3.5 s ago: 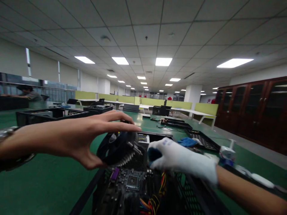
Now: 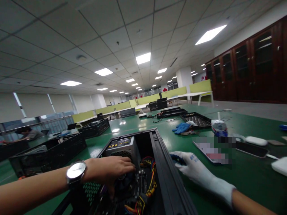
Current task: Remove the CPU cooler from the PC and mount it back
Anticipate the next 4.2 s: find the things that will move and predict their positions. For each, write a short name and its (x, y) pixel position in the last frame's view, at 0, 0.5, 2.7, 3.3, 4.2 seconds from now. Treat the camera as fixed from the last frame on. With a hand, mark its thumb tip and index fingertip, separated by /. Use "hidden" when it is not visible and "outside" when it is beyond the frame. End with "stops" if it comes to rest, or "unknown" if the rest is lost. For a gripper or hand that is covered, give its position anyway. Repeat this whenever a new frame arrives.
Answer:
round black CPU cooler: (123, 180) (122, 181) (128, 159) hidden hidden
open black PC case: (132, 179) (132, 179) (129, 173) (133, 132) (128, 133)
small square CPU chip: (174, 158) hidden (179, 158) (175, 158) (145, 166)
left hand: (111, 200)/(136, 175) (115, 198)/(138, 176) (132, 207)/(156, 205) (143, 146)/(147, 140) (132, 176)/(135, 159)
right hand: (174, 162)/(167, 155) (172, 163)/(165, 158) (180, 160)/(179, 157) (179, 159)/(174, 149) (146, 167)/(144, 164)

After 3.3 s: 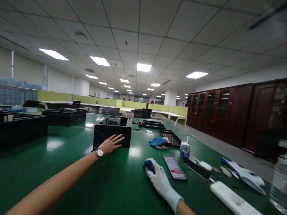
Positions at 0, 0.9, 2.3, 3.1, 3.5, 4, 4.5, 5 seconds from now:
small square CPU chip: (145, 168) (114, 171) (113, 171) (112, 172) (113, 172) (112, 175) (114, 173) (110, 173)
left hand: (118, 149)/(124, 145) (97, 179)/(107, 161) (97, 181)/(109, 168) (96, 183)/(111, 166) (97, 182)/(108, 175) (95, 184)/(112, 170) (97, 183)/(111, 166) (100, 183)/(110, 168)
right hand: (148, 170)/(147, 160) (115, 172)/(114, 168) (115, 172)/(115, 169) (115, 173)/(114, 169) (115, 171)/(114, 168) (112, 177)/(111, 175) (114, 173)/(113, 171) (114, 175)/(113, 171)

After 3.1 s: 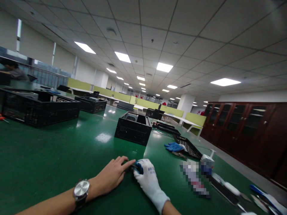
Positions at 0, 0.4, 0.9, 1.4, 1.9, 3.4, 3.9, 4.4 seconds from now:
open black PC case: (134, 128) (134, 128) (134, 128) (134, 128) (134, 128) (136, 128) (134, 145) (126, 175)
small square CPU chip: (135, 166) (136, 167) (135, 169) (137, 168) (133, 167) (151, 179) hidden hidden
left hand: (122, 172)/(135, 160) (123, 172)/(132, 168) (122, 173)/(137, 165) (123, 173)/(135, 161) (126, 174)/(135, 163) (137, 123)/(137, 119) (133, 137)/(126, 138) (132, 164)/(122, 182)
right hand: (137, 168)/(136, 164) (138, 166)/(137, 164) (134, 171)/(133, 169) (137, 168)/(136, 166) (136, 169)/(135, 165) (153, 185)/(152, 173) unknown

